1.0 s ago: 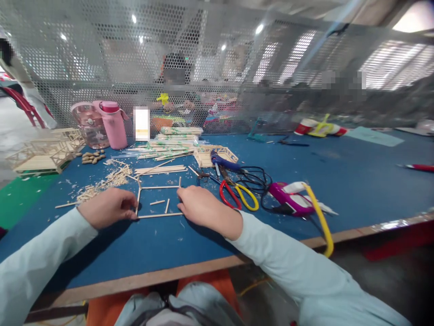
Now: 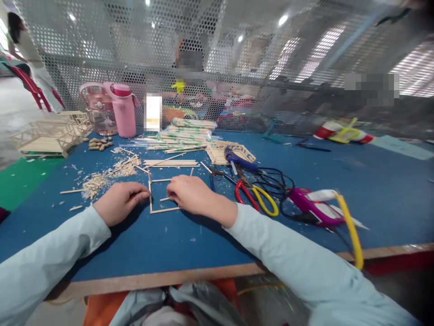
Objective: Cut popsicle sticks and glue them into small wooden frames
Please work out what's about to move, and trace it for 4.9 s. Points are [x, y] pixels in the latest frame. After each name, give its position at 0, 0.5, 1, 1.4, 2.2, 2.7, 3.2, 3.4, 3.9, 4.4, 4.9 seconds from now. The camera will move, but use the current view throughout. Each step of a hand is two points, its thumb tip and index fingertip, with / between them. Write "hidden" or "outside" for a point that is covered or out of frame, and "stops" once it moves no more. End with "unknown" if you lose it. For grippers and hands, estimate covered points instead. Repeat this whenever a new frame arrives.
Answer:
short wooden stick: [165, 199] [151, 198] [144, 199] [143, 193] [179, 182] [178, 185] [149, 190] [142, 192] [149, 198] stops
left hand: [149, 193]/[150, 199] [156, 207]/[156, 209] [149, 205]/[147, 211] [155, 199]/[148, 204] [176, 184]/[178, 182] [172, 193]/[174, 192] [155, 197]/[153, 181] [151, 197]/[145, 194] [150, 201]/[149, 202] stops
right hand: [173, 195]/[172, 198] [153, 204]/[148, 199] [162, 210]/[164, 211] [164, 206]/[163, 201] [185, 173]/[183, 180] [182, 178]/[181, 181] [156, 193]/[155, 183] [163, 199]/[161, 198] [163, 202]/[158, 200] stops

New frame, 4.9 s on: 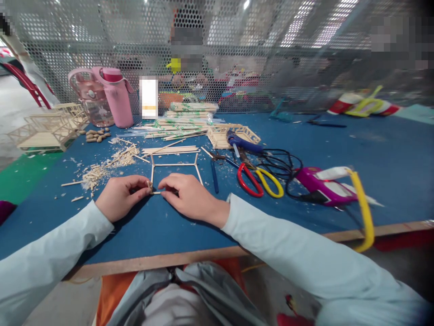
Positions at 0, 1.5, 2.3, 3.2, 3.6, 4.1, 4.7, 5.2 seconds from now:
short wooden stick: [150, 187] [152, 188] [152, 187] [140, 173] [144, 179] [146, 182] [150, 188] [152, 188]
blue hot glue gun: [241, 143] [241, 143] [251, 120] [175, 178] [175, 178] [176, 178] [182, 167] [204, 140]
left hand: [152, 190]/[151, 188] [153, 189]/[152, 190] [154, 190]/[153, 191] [151, 174]/[147, 179] [152, 177]/[147, 181] [152, 179]/[149, 183] [152, 185]/[151, 188] [153, 188]/[153, 189]
right hand: [163, 192]/[157, 191] [241, 131]/[233, 117] [244, 127]/[244, 131] [183, 185]/[176, 179] [182, 185]/[176, 181] [181, 186]/[175, 180] [188, 174]/[188, 178] [207, 148]/[206, 156]

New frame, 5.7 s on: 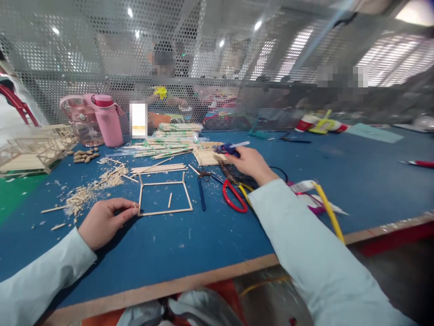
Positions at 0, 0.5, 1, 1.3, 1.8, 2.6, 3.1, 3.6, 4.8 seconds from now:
short wooden stick: [139, 209] [139, 210] [138, 209] [139, 207] [137, 208] [137, 208] [137, 208] [137, 208] [187, 187]
short wooden stick: [170, 200] [170, 200] [170, 200] [170, 200] [170, 200] [170, 200] [170, 200] [167, 200] [191, 164]
blue hot glue gun: [228, 151] [220, 160] stops
scissors with red and yellow handles: [239, 191] [239, 191] [249, 195] [246, 189] [254, 195] stops
left hand: [140, 209]/[139, 211] [140, 209]/[139, 212] [140, 208]/[140, 210] [140, 208]/[141, 210] [130, 205]/[137, 196] [132, 189]/[134, 189] [132, 193]/[134, 192] [179, 266]/[178, 271] [149, 218]/[155, 218]
right hand: [226, 155]/[229, 154] [234, 158]/[231, 155] [246, 194]/[245, 186] [234, 187]/[230, 175] [158, 201]/[138, 192] [162, 197]/[152, 190] [176, 182]/[162, 183] [171, 197]/[172, 200] [195, 166]/[194, 168]

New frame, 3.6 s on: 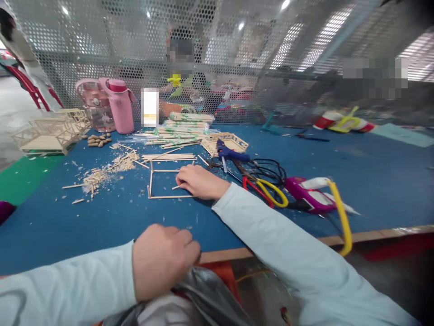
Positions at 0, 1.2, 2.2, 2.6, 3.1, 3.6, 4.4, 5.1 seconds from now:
short wooden stick: [149, 191] [197, 176] [201, 182] [199, 194] [203, 195] stops
short wooden stick: [176, 187] [204, 153] [206, 152] [203, 154] [194, 164] [191, 165] stops
left hand: [188, 245]/[186, 250] [159, 202]/[164, 203] [176, 211]/[180, 214] [161, 206]/[168, 216] [158, 153]/[158, 153] [160, 162]/[160, 164] [157, 158]/[158, 155] [145, 166]/[147, 153]
right hand: [180, 185]/[181, 188] [208, 156]/[206, 157] [210, 156]/[207, 156] [207, 157]/[203, 157] [199, 167]/[195, 167] [198, 169]/[193, 169] stops

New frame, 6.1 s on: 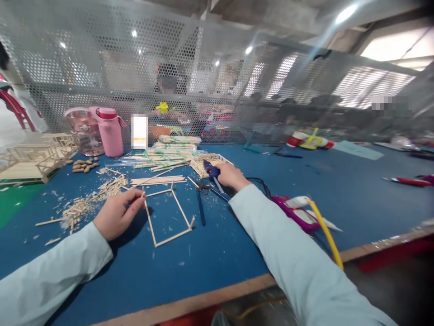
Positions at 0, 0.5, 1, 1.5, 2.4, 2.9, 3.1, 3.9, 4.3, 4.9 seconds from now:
short wooden stick: [143, 194] [144, 198] [152, 209] [152, 207] [153, 209] [152, 211] [153, 218] [152, 234] stops
blue hot glue gun: [214, 170] [224, 161] [229, 194] [199, 230] [191, 235] [217, 222] [240, 168] [213, 173] stops
left hand: [144, 200]/[144, 206] [145, 203]/[146, 207] [152, 211]/[154, 217] [152, 210]/[154, 214] [152, 212]/[155, 213] [155, 214]/[155, 215] [156, 222]/[155, 222] [155, 235]/[154, 236] [157, 238]/[156, 240] [158, 238]/[156, 243]
right hand: [219, 176]/[213, 170] [222, 166]/[220, 163] [230, 204]/[223, 211] [202, 238]/[196, 244] [194, 242]/[189, 243] [216, 232]/[205, 225] [233, 179]/[225, 182] [216, 166]/[224, 148] [215, 168]/[221, 152] [213, 169]/[218, 153]

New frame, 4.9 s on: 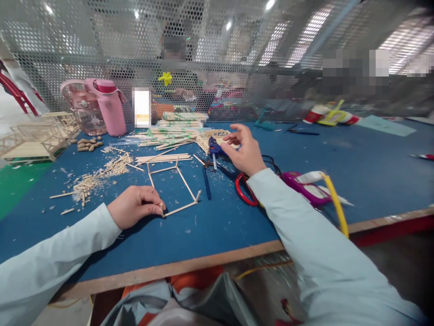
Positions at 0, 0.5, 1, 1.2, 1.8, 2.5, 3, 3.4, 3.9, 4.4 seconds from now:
scissors with red and yellow handles: [248, 187] [248, 187] [251, 182] [251, 174] [251, 170] stops
left hand: [167, 210]/[165, 214] [164, 212]/[168, 207] [165, 210]/[164, 217] [166, 212]/[164, 217] [167, 212]/[163, 217] [165, 208]/[165, 211] [164, 208]/[165, 211] [164, 206]/[165, 211] [163, 207]/[164, 211] [162, 205]/[165, 204]
right hand: [222, 145]/[228, 127] [235, 140]/[243, 124] [251, 199]/[247, 197] [252, 185]/[248, 186] [158, 212]/[151, 207] [165, 208]/[163, 210] [165, 209]/[163, 212] [165, 210]/[163, 215] [164, 211]/[161, 214] [193, 174]/[183, 164]

